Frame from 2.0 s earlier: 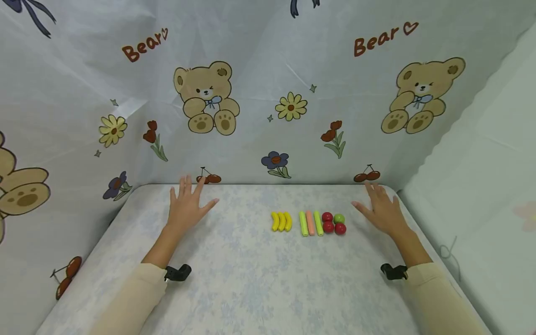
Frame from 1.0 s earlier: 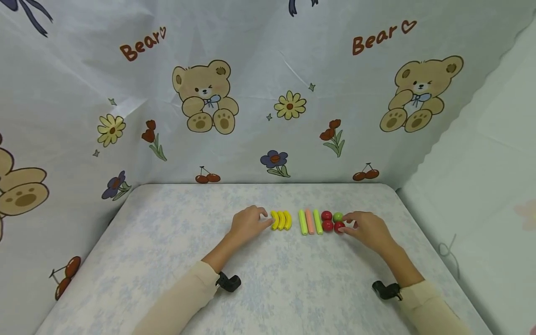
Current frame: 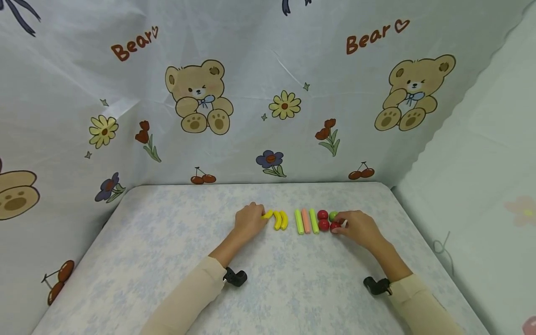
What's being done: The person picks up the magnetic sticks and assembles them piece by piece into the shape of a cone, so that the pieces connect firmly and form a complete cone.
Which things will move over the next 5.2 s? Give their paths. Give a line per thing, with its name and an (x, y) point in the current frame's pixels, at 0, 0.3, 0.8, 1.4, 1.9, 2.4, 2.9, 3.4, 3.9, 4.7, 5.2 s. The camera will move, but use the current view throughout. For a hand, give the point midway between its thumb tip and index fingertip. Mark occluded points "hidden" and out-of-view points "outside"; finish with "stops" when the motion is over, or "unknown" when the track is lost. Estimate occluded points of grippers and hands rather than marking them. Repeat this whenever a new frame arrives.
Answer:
yellow curved magnetic stick: (267, 216) (262, 221) (258, 232) (261, 249) (261, 258) (263, 263) stops
red magnetic ball: (335, 227) (336, 228) (332, 228) (309, 239) (289, 248) (280, 254) (277, 256) stops
left hand: (269, 221) (263, 226) (261, 236) (263, 253) (264, 262) (266, 266) stops
right hand: (338, 229) (339, 231) (335, 231) (312, 243) (292, 250) (283, 256) (279, 260) (279, 257) (288, 222) (284, 216) (283, 218)

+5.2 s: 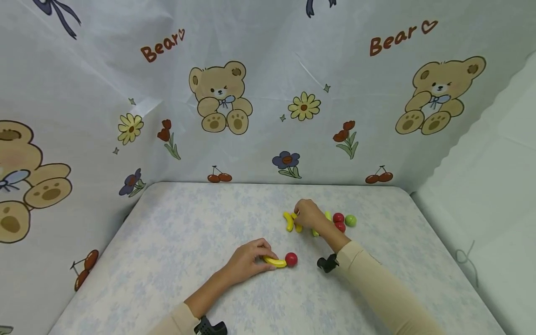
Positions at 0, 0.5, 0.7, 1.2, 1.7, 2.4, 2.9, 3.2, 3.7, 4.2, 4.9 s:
yellow curved magnetic stick: (276, 262) (276, 262) (275, 262) (275, 264) (270, 265) (265, 263) (264, 266) (265, 266) (265, 263) (264, 261) (264, 259)
yellow curved magnetic stick: (298, 221) (299, 222) (300, 226) (302, 241) (296, 251) (295, 264) (293, 268) stops
red magnetic ball: (291, 259) (291, 259) (291, 259) (291, 262) (286, 265) (279, 269) stops
right hand: (298, 219) (298, 219) (300, 224) (301, 236) (297, 245) (296, 258) (295, 262) (296, 262) (297, 264) stops

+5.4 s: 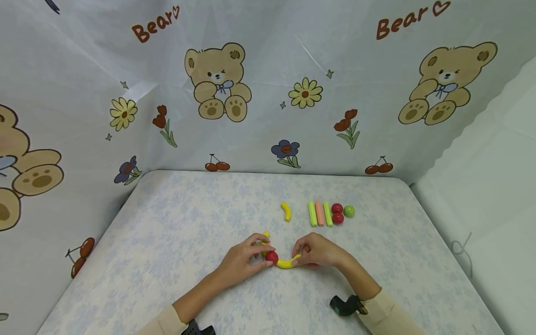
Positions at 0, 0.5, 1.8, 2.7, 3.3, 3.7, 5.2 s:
yellow curved magnetic stick: (288, 264) (286, 267) (282, 273) stops
red magnetic ball: (338, 218) (338, 218) (336, 221) (307, 230) (291, 235) (288, 235) (285, 234)
right hand: (297, 263) (295, 268) (341, 222) (311, 231) (294, 236) (291, 236) (288, 211)

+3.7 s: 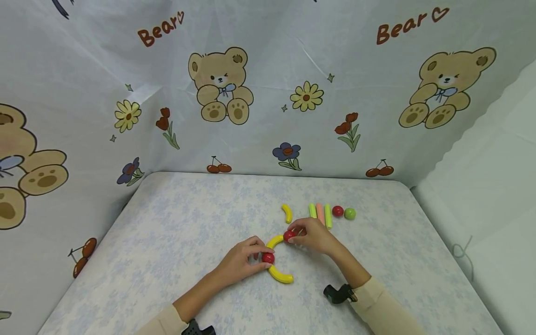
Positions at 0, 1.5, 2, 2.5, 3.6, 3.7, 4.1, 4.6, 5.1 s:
yellow curved magnetic stick: (275, 241) (272, 242) (272, 241) (272, 242) (272, 241) (271, 242) (268, 244) (266, 250) (261, 258)
yellow curved magnetic stick: (280, 276) (280, 276) (281, 276) (280, 276) (282, 277) (283, 276) (287, 276) (290, 275) (292, 274)
yellow curved magnetic stick: (288, 213) (287, 213) (287, 213) (297, 222) (300, 242) (299, 241) (295, 237) (288, 234) (282, 235)
red magnetic ball: (268, 259) (267, 259) (267, 259) (268, 260) (267, 260) (268, 260) (269, 263) (272, 268) (272, 271)
red magnetic ball: (289, 236) (286, 236) (286, 236) (286, 236) (284, 236) (282, 235) (279, 234) (273, 237) (267, 240)
right hand: (292, 238) (289, 213) (290, 215) (298, 223) (301, 244) (300, 243) (296, 240) (290, 238) (283, 238)

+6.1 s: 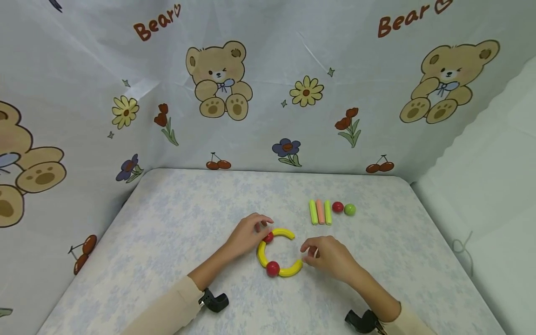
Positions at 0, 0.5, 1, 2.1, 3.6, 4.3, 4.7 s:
yellow curved magnetic stick: (261, 254) (261, 253) (259, 260) (258, 271) stops
yellow curved magnetic stick: (284, 233) (284, 232) (278, 234) (265, 238) stops
red magnetic ball: (268, 237) (267, 237) (262, 242) (254, 251) stops
red magnetic ball: (338, 207) (338, 207) (338, 207) (338, 207) (338, 208) (317, 217) (297, 229)
left hand: (275, 228) (279, 228) (275, 232) (268, 240) stops
right hand: (307, 260) (297, 277) (295, 270) (300, 254) (338, 208) (317, 217) (297, 231)

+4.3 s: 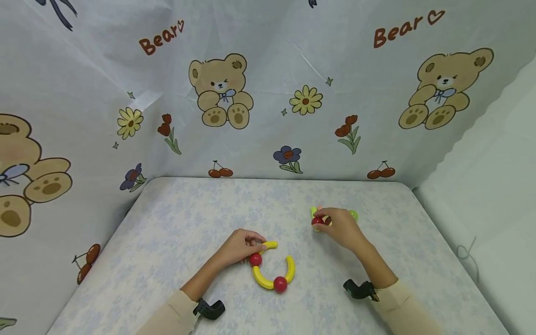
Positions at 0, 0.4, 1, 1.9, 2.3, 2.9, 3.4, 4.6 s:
yellow curved magnetic stick: (260, 279) (260, 279) (260, 279) (260, 279) (260, 279) (271, 281) (279, 282) (279, 281)
yellow curved magnetic stick: (291, 269) (291, 269) (291, 269) (290, 269) (290, 268) (295, 259) (296, 255) (295, 253)
red magnetic ball: (280, 284) (280, 284) (280, 284) (280, 284) (279, 283) (290, 277) (296, 273) (296, 271)
red magnetic ball: (255, 260) (255, 259) (255, 260) (254, 260) (254, 260) (259, 264) (263, 267) (263, 268)
red magnetic ball: (318, 222) (299, 235) (282, 244) stops
right hand: (318, 223) (298, 236) (282, 246) (295, 263) (295, 267) (297, 258) (297, 255) (332, 213)

